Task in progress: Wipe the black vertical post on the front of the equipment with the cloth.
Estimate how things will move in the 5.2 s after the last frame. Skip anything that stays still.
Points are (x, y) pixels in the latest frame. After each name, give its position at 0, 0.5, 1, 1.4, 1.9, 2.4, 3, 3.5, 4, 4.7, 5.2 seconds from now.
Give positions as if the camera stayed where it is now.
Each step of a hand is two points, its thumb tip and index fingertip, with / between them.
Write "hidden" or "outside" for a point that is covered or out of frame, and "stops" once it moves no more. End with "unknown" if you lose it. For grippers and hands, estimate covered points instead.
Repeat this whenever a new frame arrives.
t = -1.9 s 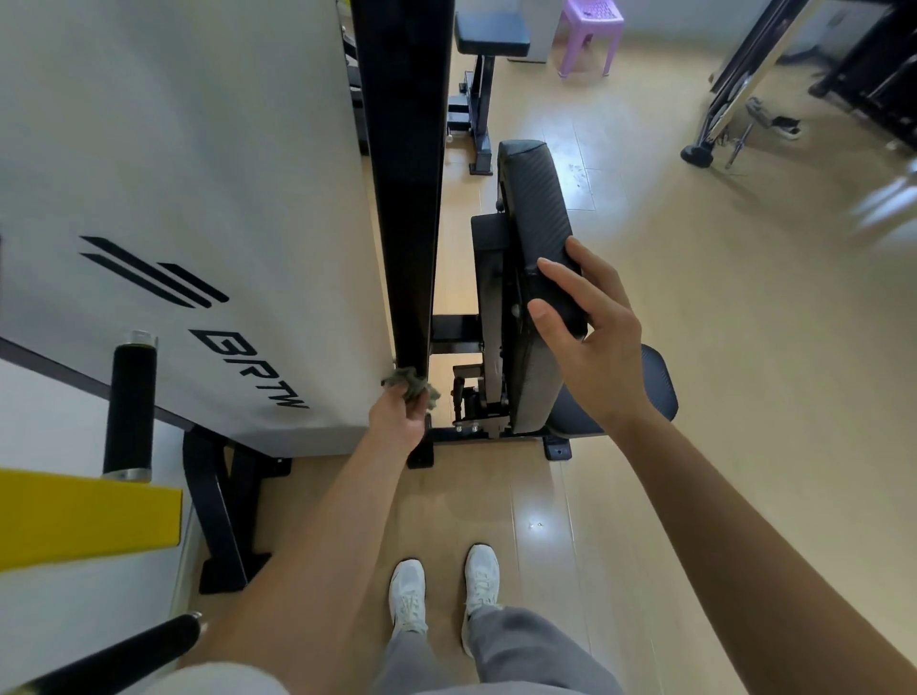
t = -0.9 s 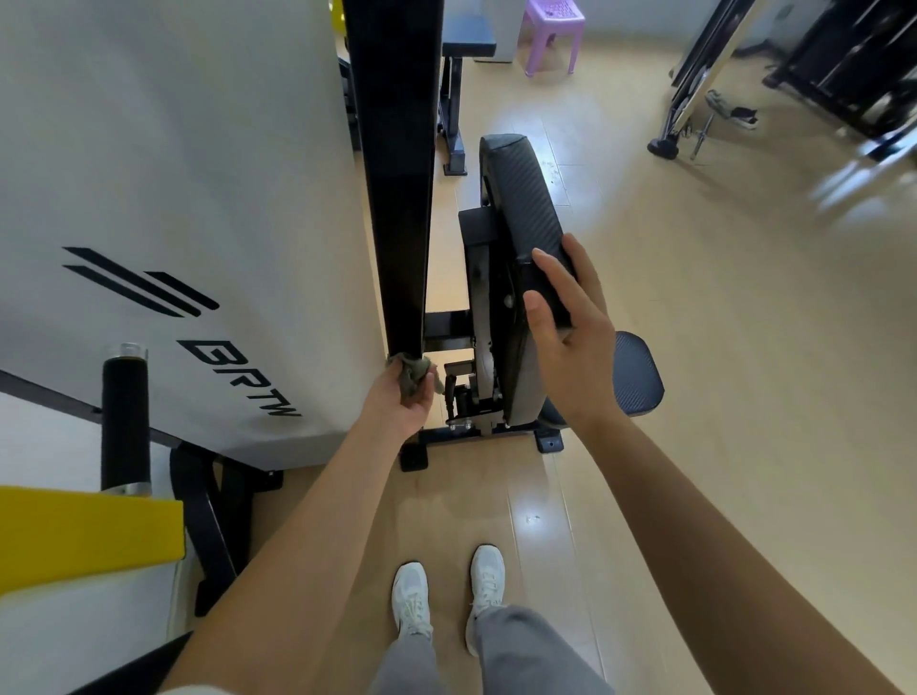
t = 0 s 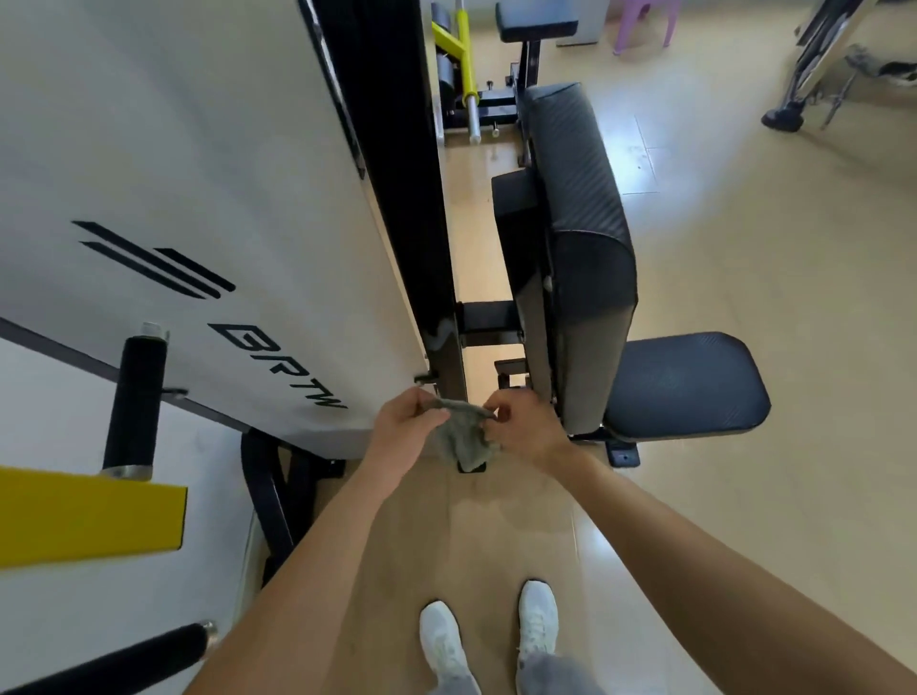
gray-green cleaning cloth: (463, 431) (448, 377) (453, 381) (458, 411) (463, 438) (466, 450) (469, 455) (471, 447) (497, 447) (520, 428) (548, 428)
left hand: (445, 411)/(443, 417) (423, 374)/(426, 369) (438, 390)/(437, 384) (446, 412)/(445, 407) (456, 434)/(453, 433) (457, 445)/(456, 447) (461, 452)/(462, 455) (464, 447)/(464, 449) (487, 446)/(483, 447) (514, 432)/(511, 422) (532, 435)/(535, 422)
right hand: (482, 422)/(482, 418) (468, 363)/(475, 350) (468, 371)/(466, 352) (470, 400)/(467, 386) (470, 431)/(468, 421) (467, 448)/(472, 436) (470, 455)/(471, 445) (475, 448)/(474, 440) (500, 450)/(508, 443) (527, 428)/(531, 425) (559, 436)/(562, 436)

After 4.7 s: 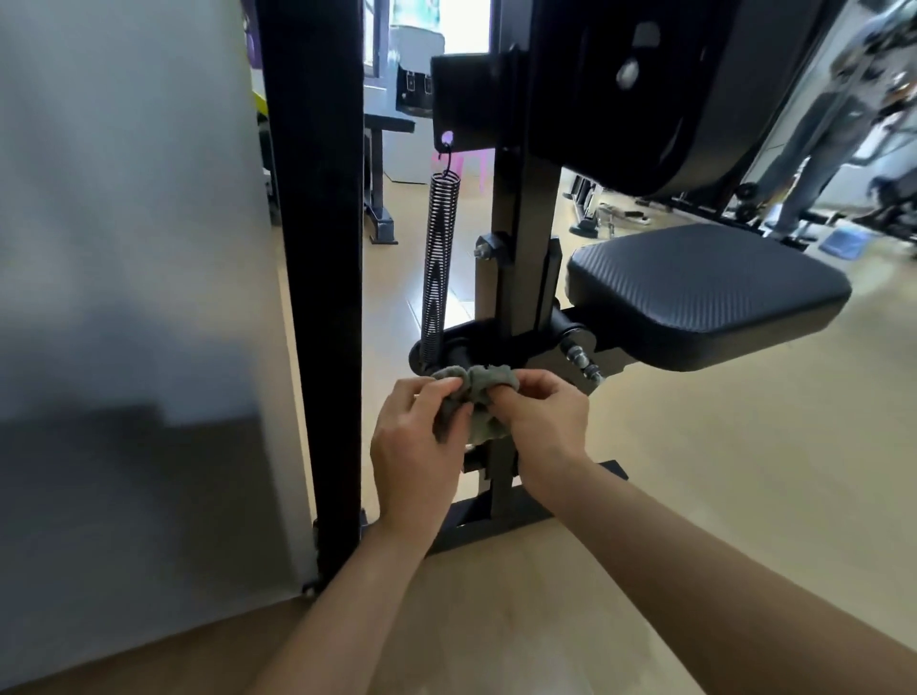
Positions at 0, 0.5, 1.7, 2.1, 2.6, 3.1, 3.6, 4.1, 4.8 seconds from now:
gray-green cleaning cloth: (477, 393) (533, 385) (534, 274) (533, 372) (524, 405) (516, 402) (553, 415) (590, 393) (542, 485)
left hand: (465, 405)/(455, 381) (502, 412)/(505, 375) (522, 307)/(521, 273) (511, 391)/(512, 381) (503, 414)/(497, 408) (496, 410)/(492, 404) (540, 423)/(531, 419) (587, 418)/(581, 401) (530, 482)/(521, 466)
right hand: (491, 389)/(498, 382) (558, 400)/(566, 395) (549, 296)/(545, 280) (529, 398)/(529, 398) (526, 413)/(539, 384) (520, 409)/(522, 390) (571, 427)/(574, 415) (591, 395)/(596, 382) (562, 468)/(565, 467)

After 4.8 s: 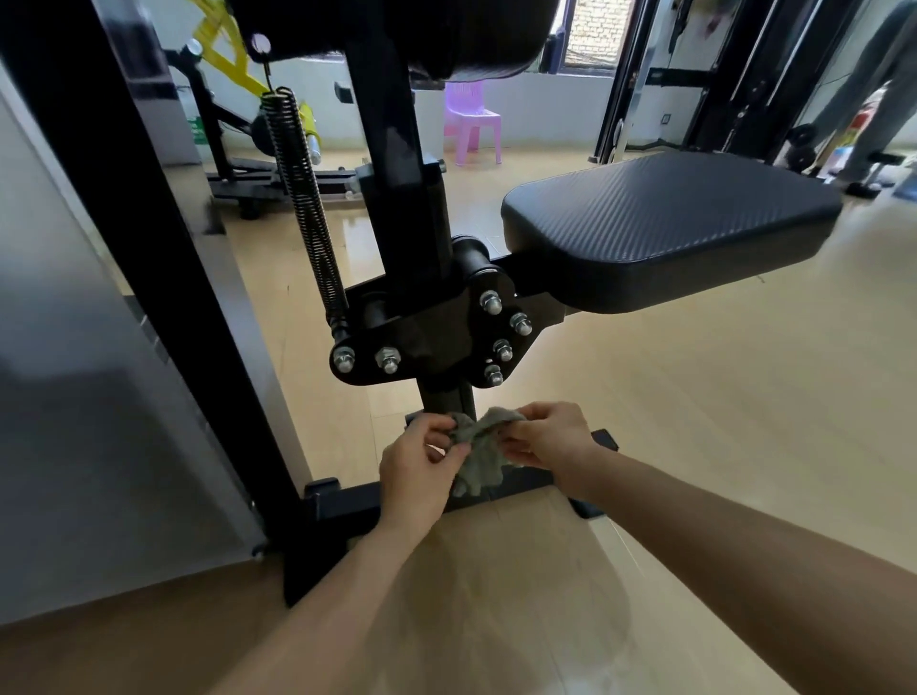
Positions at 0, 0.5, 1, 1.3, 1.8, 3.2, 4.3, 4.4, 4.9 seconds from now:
gray-green cleaning cloth: (479, 447) (446, 410) (453, 451) (457, 467) (463, 497) (342, 496) (372, 485) (394, 483) (485, 488)
left hand: (465, 444)/(455, 426) (427, 390)/(412, 390) (439, 445)/(430, 452) (450, 481)/(459, 467) (348, 528)/(355, 515) (269, 481)/(234, 428) (273, 483)/(234, 428) (280, 483)/(236, 430) (416, 455)/(393, 422)
right hand: (503, 429)/(505, 428) (454, 397)/(468, 386) (462, 437)/(475, 440) (456, 457)/(453, 464) (455, 506)/(457, 492) (332, 517)/(336, 488) (380, 518)/(365, 503) (400, 517)/(388, 502) (491, 490)/(494, 484)

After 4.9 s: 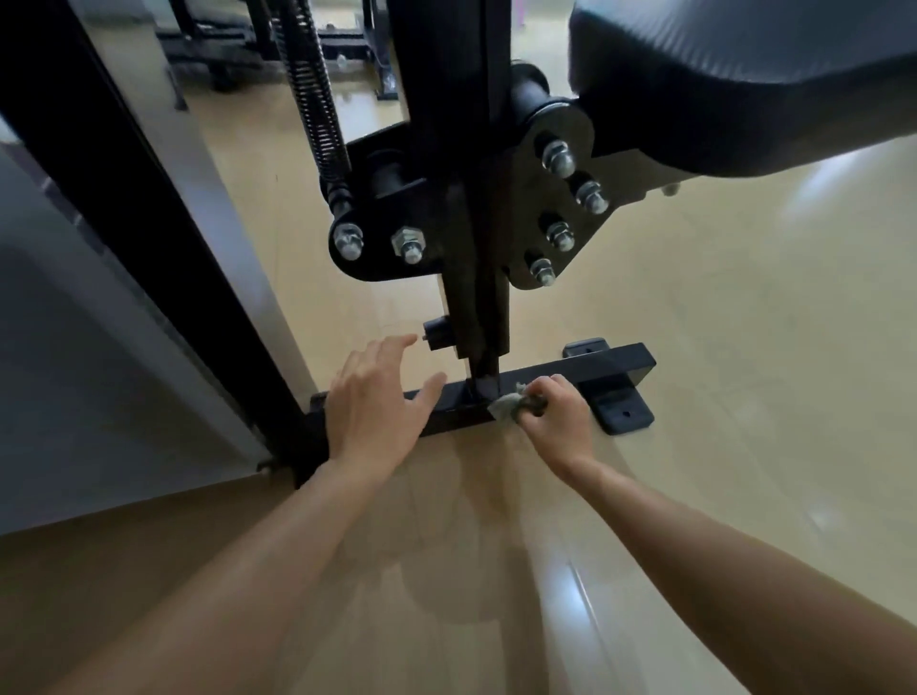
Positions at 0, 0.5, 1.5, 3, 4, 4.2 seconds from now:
gray-green cleaning cloth: (513, 406) (531, 383) (542, 367) (584, 392) (411, 431) (383, 439)
left hand: (441, 370)/(411, 331) (478, 311)/(442, 298) (475, 313)/(443, 306) (473, 312)/(442, 305) (396, 375)/(408, 328) (309, 391)/(322, 354)
right hand: (519, 408)/(523, 401) (506, 408)/(509, 374) (529, 403)/(520, 370) (588, 386)/(595, 384) (420, 422)/(420, 427) (388, 431)/(388, 436)

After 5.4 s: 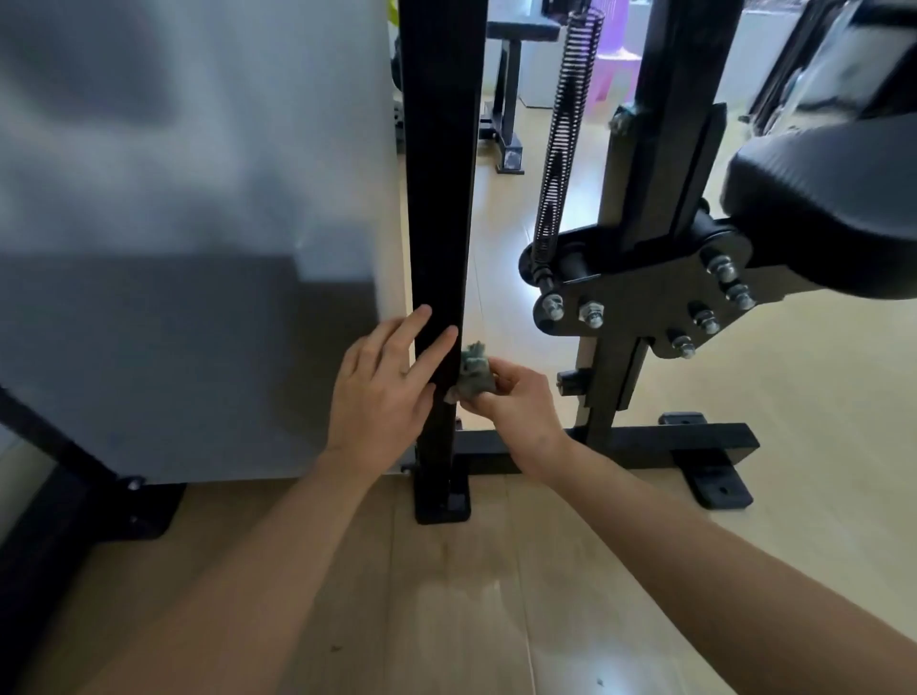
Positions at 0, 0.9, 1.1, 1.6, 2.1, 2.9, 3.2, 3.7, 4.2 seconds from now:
gray-green cleaning cloth: (474, 374) (468, 222) (477, 105) outside hidden hidden hidden hidden hidden
left hand: (422, 377)/(439, 325) (458, 249)/(455, 232) (450, 143)/(451, 110) outside unknown
right hand: (470, 402)/(456, 366) (479, 222)/(472, 206) (489, 139)/(485, 91) outside unknown

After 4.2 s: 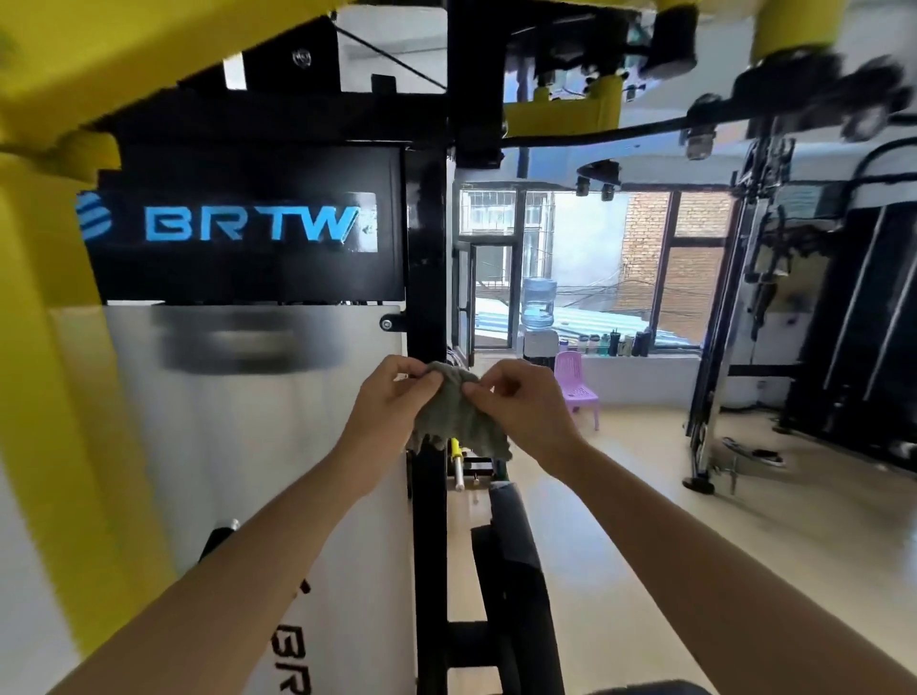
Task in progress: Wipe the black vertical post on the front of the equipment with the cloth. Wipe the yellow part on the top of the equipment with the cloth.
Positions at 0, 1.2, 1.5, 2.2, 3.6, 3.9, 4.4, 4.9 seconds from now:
gray-green cleaning cloth: (454, 410) outside (815, 622) (764, 224) (851, 147) (841, 159) (806, 214) (801, 134)
left hand: (435, 373)/(431, 374) (794, 644)/(768, 633) (753, 552)/(743, 555) (747, 173)/(757, 182) (898, 108)/(912, 78) (915, 113)/outside (876, 176)/(905, 170) (845, 99)/(835, 59)
right hand: (467, 387)/(478, 396) (881, 658)/(871, 648) (863, 590)/(866, 590) (795, 208)/(793, 195) (812, 168)/(838, 94) (778, 167)/(815, 104) (739, 159)/(756, 140) (772, 115)/(800, 81)

